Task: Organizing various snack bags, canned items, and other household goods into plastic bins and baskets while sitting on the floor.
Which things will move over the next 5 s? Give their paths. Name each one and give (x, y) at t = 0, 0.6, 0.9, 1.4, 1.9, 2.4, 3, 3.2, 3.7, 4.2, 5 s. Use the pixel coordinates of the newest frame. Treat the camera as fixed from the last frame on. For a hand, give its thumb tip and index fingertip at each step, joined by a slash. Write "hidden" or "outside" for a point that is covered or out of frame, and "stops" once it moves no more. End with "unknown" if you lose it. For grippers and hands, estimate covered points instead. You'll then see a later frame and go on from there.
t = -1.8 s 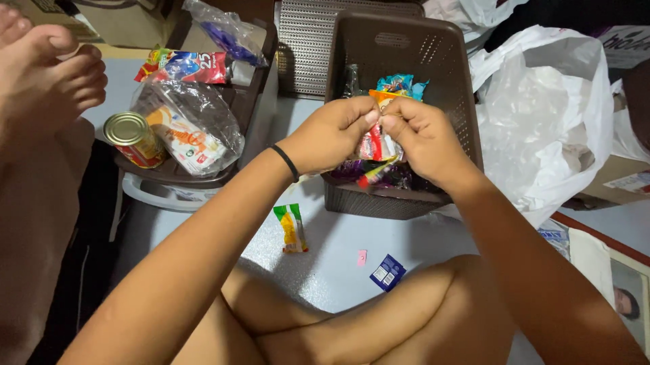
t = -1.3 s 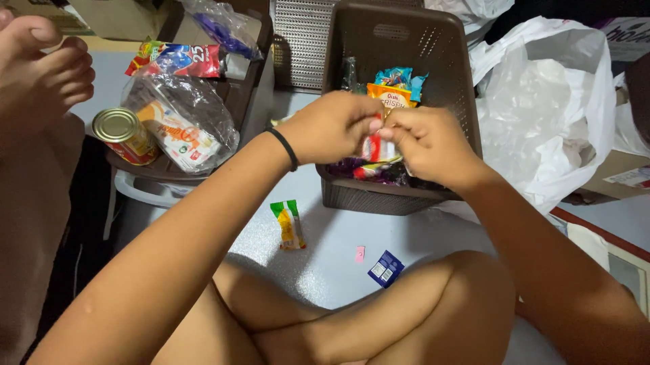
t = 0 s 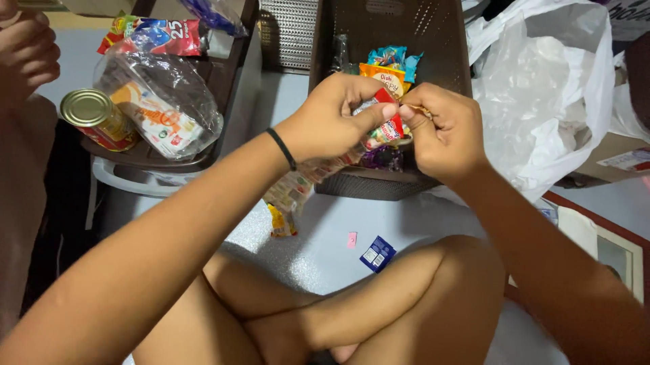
strip of red and white sachets: (340, 157) (371, 135) (368, 147) (370, 163) (334, 173) (438, 130) (598, 168) (600, 174) (584, 136) (464, 69) (422, 142)
torn empty sachet wrappers: hidden hidden hidden hidden (394, 170) (605, 104) outside outside outside hidden hidden
left hand: (391, 111)/(393, 117) (374, 155)/(363, 137) (359, 167)/(347, 152) (361, 174)/(353, 169) (361, 179)/(351, 180) (511, 4)/(522, 36) outside (647, 89)/outside (613, 49)/(639, 64) outside (434, 111)/(424, 122)
right hand: (405, 107)/(405, 113) (386, 144)/(380, 136) (382, 162)/(388, 159) (390, 169)/(395, 169) (394, 174)/(391, 176) (587, 120)/(620, 95) outside outside outside (488, 131)/(476, 111) (443, 121)/(439, 136)

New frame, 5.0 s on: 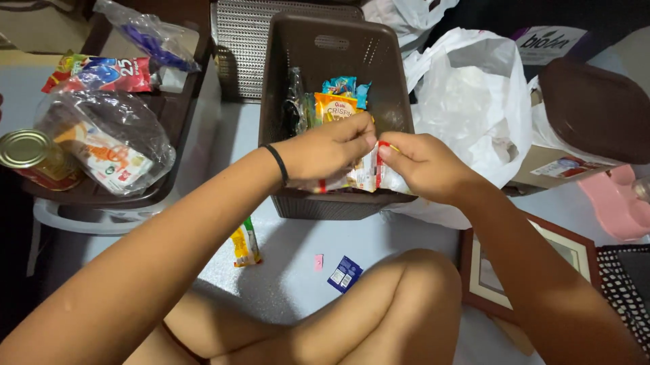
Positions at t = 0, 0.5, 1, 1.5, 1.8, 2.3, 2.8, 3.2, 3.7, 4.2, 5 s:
strip of red and white sachets: (366, 170) (387, 155) (336, 153) (358, 168) (371, 168) (374, 152) (376, 154) (372, 158) (399, 144) (502, 165) (364, 119)
torn red-topped sachet wrapper: hidden hidden hidden (394, 168) (411, 162) (402, 155) (418, 140) (404, 169) (526, 166) (564, 162) (574, 122)
brown trash bin lid: (597, 109) (597, 109) (597, 109) (597, 109) (597, 109) (597, 109) (597, 109) (597, 109) (597, 109) (597, 109) (643, 79)
left hand: (372, 143)/(365, 152) (386, 127)/(387, 144) (386, 144)/(378, 142) (374, 174)/(363, 154) (394, 155)/(386, 161) (392, 170)/(381, 160) (392, 144)/(383, 152) (385, 180)/(372, 168) (442, 151)/(436, 149) (513, 191)/(504, 173) (398, 79)/(391, 90)
right hand: (381, 151)/(381, 164) (405, 134)/(388, 140) (393, 146)/(393, 153) (379, 181)/(381, 184) (396, 158)/(393, 168) (391, 162)/(388, 167) (404, 148)/(399, 153) (391, 178)/(392, 175) (523, 150)/(514, 152) (571, 147)/(573, 139) (614, 100)/(607, 107)

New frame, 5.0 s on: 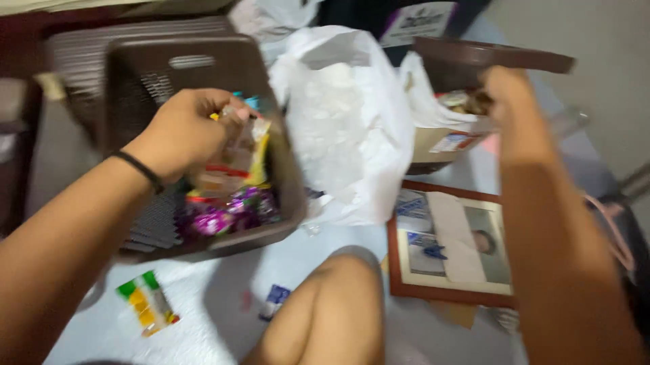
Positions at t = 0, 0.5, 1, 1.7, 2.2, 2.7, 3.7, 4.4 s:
strip of red and white sachets: (234, 157) (199, 141) (179, 179) hidden hidden hidden (189, 209) (189, 209)
brown trash bin lid: (493, 55) (398, 99) stops
blue snack pack in clear wrap: outside outside outside outside outside outside (145, 99) (250, 183)
left hand: (252, 110)/(255, 120) (146, 109)/(167, 100) (82, 184)/(80, 160) outside outside outside (49, 118)/(87, 100) (228, 213)/(223, 171)
right hand: (481, 75)/(478, 82) (221, 189)/(210, 135) (173, 201)/(178, 176) outside outside outside (118, 162)/(87, 101) (258, 188)/(250, 177)

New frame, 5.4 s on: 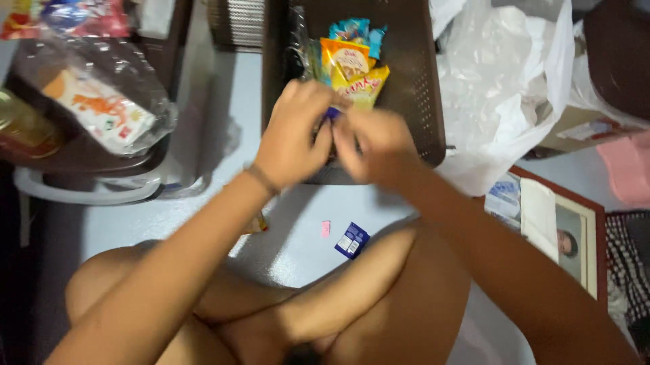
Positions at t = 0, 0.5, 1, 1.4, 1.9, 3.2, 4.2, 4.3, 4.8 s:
blue snack pack in clear wrap: (331, 118) (348, 114) stops
tiny pink packet: (325, 228) (330, 220) (310, 184) (329, 84) hidden hidden hidden hidden hidden
small dark blue sachet: (351, 240) (354, 235) (325, 199) (353, 80) hidden (349, 99) stops
brown storage box lid with clear window: (96, 56) (96, 56) (96, 56) (96, 56) (96, 56) (95, 45) (118, 72) (117, 72) (131, 81)
left hand: (322, 128)/(332, 109) (329, 227)/(327, 203) (311, 189)/(306, 181) (329, 78)/(326, 77) (346, 92)/(341, 88) (87, 121)/outside (87, 148)/outside (86, 147)/outside (79, 156)/outside
right hand: (340, 131)/(348, 134) (359, 231)/(335, 217) (333, 208)/(319, 187) (365, 84)/(357, 71) (355, 108)/(354, 102) (156, 36)/(179, 43) (177, 74)/(199, 92) (178, 76)/(197, 99) (190, 91)/(196, 117)

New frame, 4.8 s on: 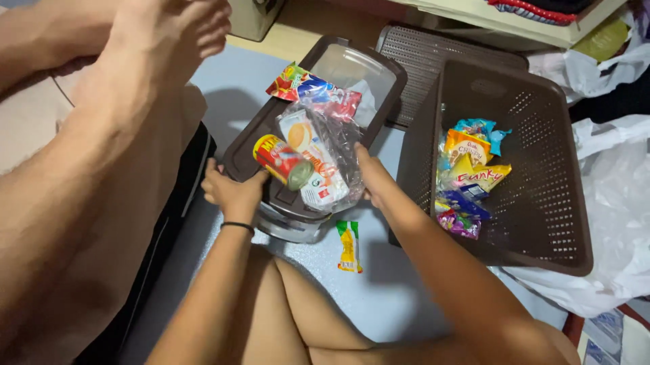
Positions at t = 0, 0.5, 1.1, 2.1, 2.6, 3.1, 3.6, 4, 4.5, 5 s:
red and yellow sardine can: (282, 162) (282, 162) (282, 162) (282, 162) (282, 162) (282, 162) (292, 142) (296, 143) (280, 139) (285, 156)
clear bag with white and orange pack: (321, 158) (321, 158) (321, 158) (321, 158) (321, 158) (321, 158) (306, 196) (305, 194) (316, 166) (352, 154)
brown storage box lid with clear window: (315, 127) (322, 123) (324, 124) (329, 126) (332, 123) (329, 120) (306, 149) (305, 142) (293, 122) (298, 139)
clear plastic storage box: (305, 203) (301, 201) (302, 203) (308, 204) (309, 199) (306, 195) (296, 188) (288, 177) stops
left hand: (267, 169)/(210, 161) (260, 158)/(240, 185) (259, 152)/(247, 177) (267, 153)/(239, 173) (260, 148)/(237, 166) (257, 154)/(231, 148) (315, 160)/(287, 128) (315, 152)/(286, 121) (325, 168)/(339, 125) (356, 177)/(355, 107)
right hand: (357, 147)/(348, 165) (354, 149)/(353, 177) (353, 149)/(348, 174) (344, 163)/(352, 176) (367, 153)/(380, 161) (361, 138)/(368, 150) (319, 192)/(306, 202) (342, 214)/(356, 222) (373, 60)/(368, 74) (364, 79)/(378, 76)

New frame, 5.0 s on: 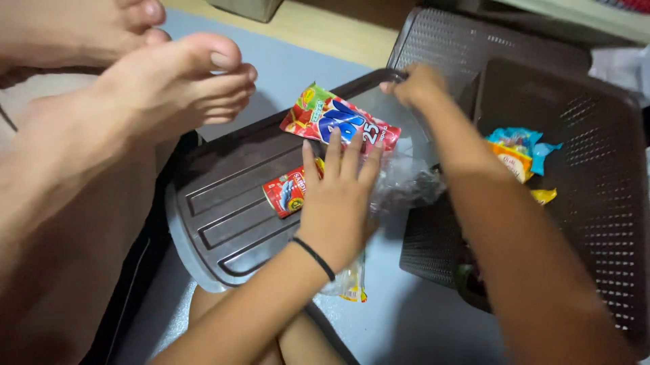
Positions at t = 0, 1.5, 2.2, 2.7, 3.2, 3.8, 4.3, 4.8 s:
red and yellow sardine can: (291, 189) (557, 191) stops
clear bag with white and orange pack: (371, 208) (598, 261) stops
brown storage box lid with clear window: (305, 177) (299, 185) (294, 215) (405, 184) (539, 183) (545, 167) stops
clear plastic storage box: (295, 218) (295, 218) (295, 218) (295, 218) (295, 218) (309, 194) stops
white pouch with black lettering: hidden hidden hidden hidden (306, 234) (306, 234) (264, 222) (223, 250)
small pink and white pack: hidden hidden hidden hidden (371, 243) (371, 243) (334, 234) (311, 228)
left hand: (375, 228)/(374, 148) (302, 248)/(274, 162) (161, 306)/(171, 325) (272, 244)/(262, 265) (438, 176)/(402, 188) (348, 251)/(360, 230) (277, 264)/(277, 247) (246, 253)/(235, 224)
right hand: (382, 90)/(398, 85) (390, 87)/(387, 108) (390, 89)/(390, 116) (566, 99)/(554, 120) outside (597, 169)/(577, 133) (292, 208)/(288, 182) (319, 256)/(309, 195)

